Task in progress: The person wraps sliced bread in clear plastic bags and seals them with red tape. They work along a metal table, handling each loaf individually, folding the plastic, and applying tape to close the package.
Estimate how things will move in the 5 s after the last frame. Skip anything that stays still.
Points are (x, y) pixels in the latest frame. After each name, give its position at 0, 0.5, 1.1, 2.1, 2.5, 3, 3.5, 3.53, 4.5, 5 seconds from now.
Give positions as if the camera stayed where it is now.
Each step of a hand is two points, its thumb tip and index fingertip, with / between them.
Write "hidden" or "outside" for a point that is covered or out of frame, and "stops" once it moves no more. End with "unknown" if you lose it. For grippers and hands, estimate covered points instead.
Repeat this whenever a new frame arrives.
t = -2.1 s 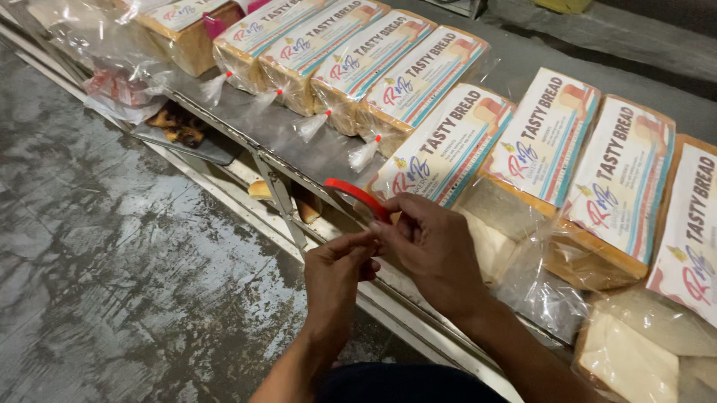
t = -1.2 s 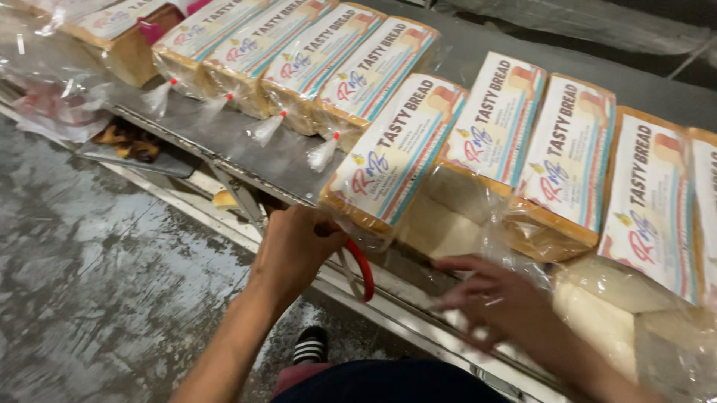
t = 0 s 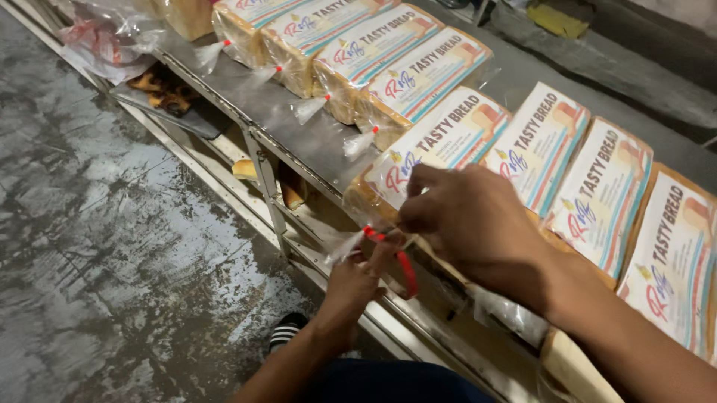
red tape roll: (395, 266) (404, 269) (436, 305) (491, 243) (444, 169) (382, 47) (350, 21) stops
small iridescent knife: (408, 241) hidden hidden (510, 187) (479, 128) (414, 51) stops
bagged Tasty Bread loaf: (435, 151) (435, 151) (435, 151) (435, 151) (435, 151) (435, 151) (436, 175) (430, 162) (464, 79) (464, 79)
bagged Tasty Bread loaf: (538, 151) (538, 151) (538, 151) (538, 151) (538, 151) (538, 151) (538, 151) (538, 151) (538, 151) (522, 153)
left hand: (393, 242)/(396, 244) (394, 242)/(395, 244) (414, 262)/(406, 269) (520, 237)/(480, 207) (471, 183)/(441, 164) (401, 84)/(398, 71) (474, 120)/(495, 95) (476, 123)/(498, 99) (430, 294)/(479, 264) (394, 284)/(412, 281)
right hand: (426, 233)/(400, 220) (404, 242)/(408, 239) (408, 254)/(403, 246) (531, 193)/(509, 206) (492, 146)/(495, 176) (478, 100)/(492, 84) (348, 286)/(353, 301) (350, 283)/(355, 295) (422, 330)/(427, 322) (429, 344)/(430, 326)

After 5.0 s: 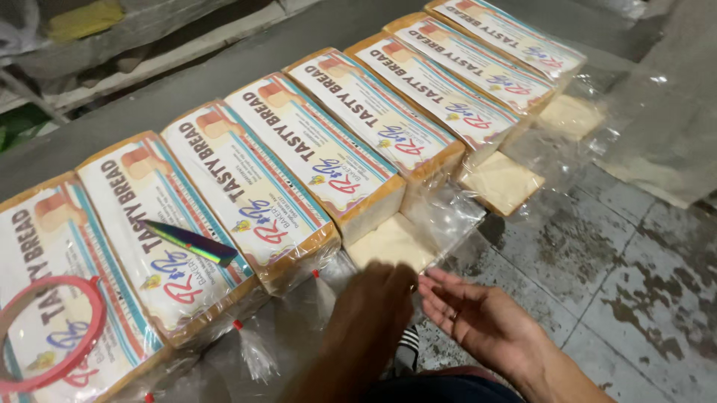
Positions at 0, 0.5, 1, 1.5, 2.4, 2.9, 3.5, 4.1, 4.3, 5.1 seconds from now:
bagged Tasty Bread loaf: (314, 148) (302, 152) (297, 157) (324, 164) (293, 140) (296, 141) (302, 139) (306, 150) (302, 152) (309, 158)
left hand: (402, 308)/(403, 290) (398, 311)/(386, 257) (428, 307)/(419, 291) (290, 87)/(284, 75) (394, 228)/(406, 171) (396, 230)/(405, 193) (400, 263)/(416, 208) (397, 275)/(407, 244) (392, 257)/(393, 247) (387, 263)/(398, 255)
right hand: (451, 284)/(429, 276) (396, 229)/(383, 239) (383, 206)/(357, 223) (402, 205)/(387, 232) (440, 247)/(469, 212) (447, 261)/(450, 254) (419, 245)/(427, 245) (417, 256)/(417, 252) (399, 274)/(424, 272) (414, 282)/(424, 280)

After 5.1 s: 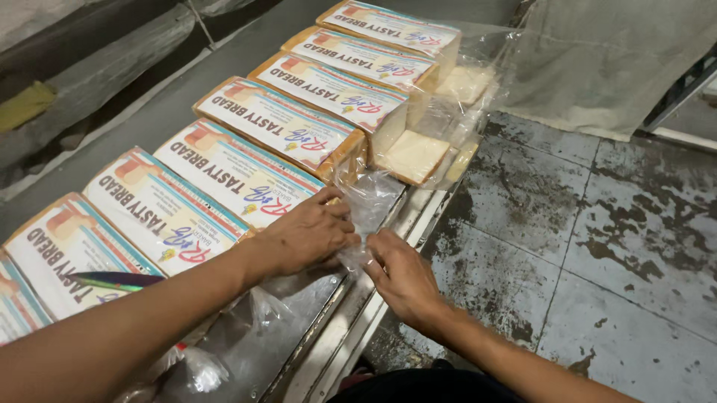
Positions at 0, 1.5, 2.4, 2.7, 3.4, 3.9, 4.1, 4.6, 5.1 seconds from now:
left hand: (337, 253)/(346, 244) (339, 266)/(346, 245) (332, 263)/(337, 244) (332, 261)/(337, 243) (340, 258)/(335, 240) (341, 247)/(342, 241) (343, 253)/(339, 244) (331, 254)/(330, 245) (330, 246)/(328, 241)
right hand: (366, 263)/(375, 259) (338, 267)/(345, 243) (357, 244)/(354, 258) (360, 250)/(351, 253) (346, 267)/(357, 227) (343, 256)/(352, 245) (346, 246)/(348, 259) (348, 261)/(361, 241) (372, 263)/(366, 249)

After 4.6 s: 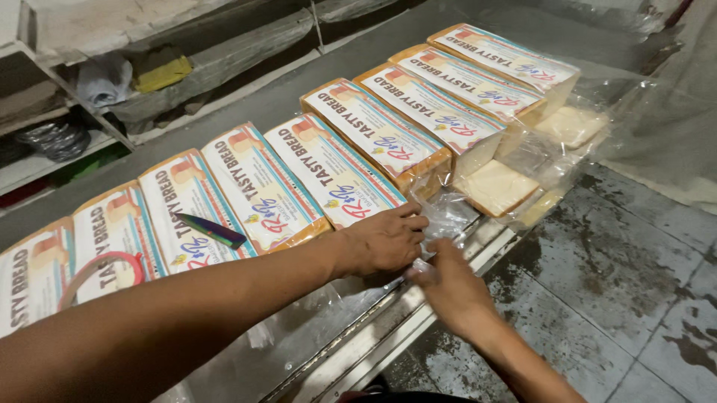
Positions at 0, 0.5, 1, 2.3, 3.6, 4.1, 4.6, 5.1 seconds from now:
red tape roll: (103, 282) (103, 282) (103, 282) (103, 282) (103, 282) (103, 282) (129, 270) (492, 148)
bagged Tasty Bread loaf: (333, 174) (329, 173) (332, 175) (329, 172) (331, 194) (317, 173) (333, 156) (320, 185)
left hand: (396, 262)/(397, 253) (397, 255)/(396, 249) (393, 256)/(396, 254) (399, 261)/(404, 264) (380, 262)/(395, 253) (410, 280)/(414, 265) (405, 255)/(410, 250) (371, 270)/(377, 284)
right hand: (411, 273)/(428, 258) (436, 282)/(433, 267) (415, 256)/(409, 267) (422, 260)/(423, 262) (396, 267)/(409, 294) (318, 202)/(312, 191) (153, 276)/(147, 265) (399, 160)/(385, 156)

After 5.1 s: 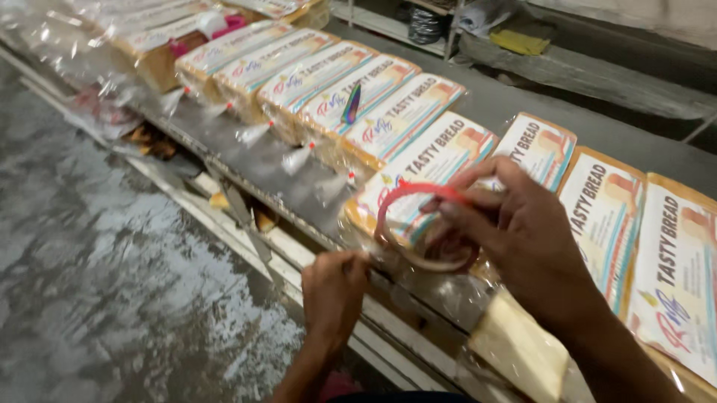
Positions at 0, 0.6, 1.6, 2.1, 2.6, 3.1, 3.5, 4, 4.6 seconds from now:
red tape roll: (428, 226) (415, 285) (417, 291) (397, 302) (388, 296) (345, 251) (400, 261) (401, 295) (361, 249)
bagged Tasty Bread loaf: (426, 177) (445, 201) (453, 199) (446, 201) (454, 195) (458, 193) (456, 188) (447, 198) (446, 205)
left hand: (366, 246)/(362, 262) (378, 266)/(376, 254) (385, 272)/(376, 273) (362, 277)/(380, 282) (376, 281)/(373, 278) (373, 282)/(381, 290) (368, 283)/(367, 275) (365, 275)/(373, 271) (367, 283)/(367, 263)
right hand: (451, 208)/(452, 198) (402, 267)/(417, 268) (397, 272)/(409, 277) (407, 314)/(402, 282) (333, 257)/(331, 249) (331, 238)/(323, 213) (419, 245)/(434, 231) (396, 309)/(394, 306) (383, 332)/(375, 341)

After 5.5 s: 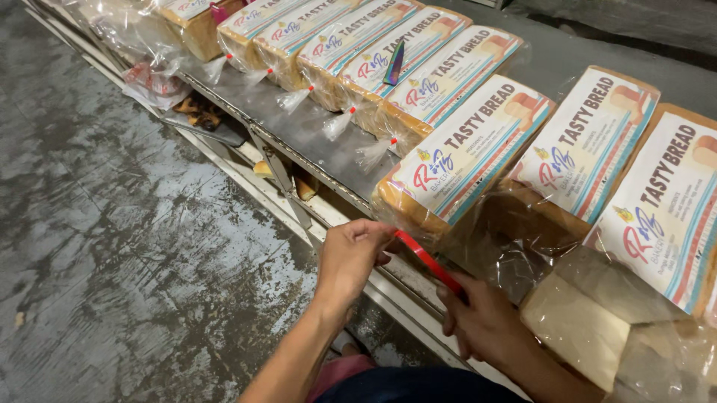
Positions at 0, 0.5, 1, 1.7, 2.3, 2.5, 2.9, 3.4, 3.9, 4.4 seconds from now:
red tape roll: (430, 265) (429, 265) (429, 265) (449, 273) (452, 290) (466, 300) (487, 332) (518, 273) (421, 139) (344, 67)
small iridescent knife: (394, 63) (394, 63) (426, 69) (446, 248) (423, 266) (440, 243) (492, 175) (494, 200) (439, 91) hidden
bagged Tasty Bread loaf: (467, 154) (460, 157) (473, 170) (482, 156) stops
left hand: (388, 229)/(396, 234) (405, 246)/(400, 245) (415, 247)/(409, 254) (436, 250)/(438, 256) (433, 258)/(434, 264) (430, 262)/(442, 277) (491, 284)/(480, 236) (484, 236)/(477, 204) (443, 178)/(454, 145) (397, 115)/(417, 90)
right hand: (439, 291)/(434, 285) (463, 157)/(483, 191) (425, 62)/(435, 66) (473, 224)/(462, 212) (440, 243)/(428, 229) (431, 260)/(422, 240) (499, 164)/(484, 164) (495, 186)/(488, 199) (469, 132)/(466, 150) (463, 70)/(453, 105)

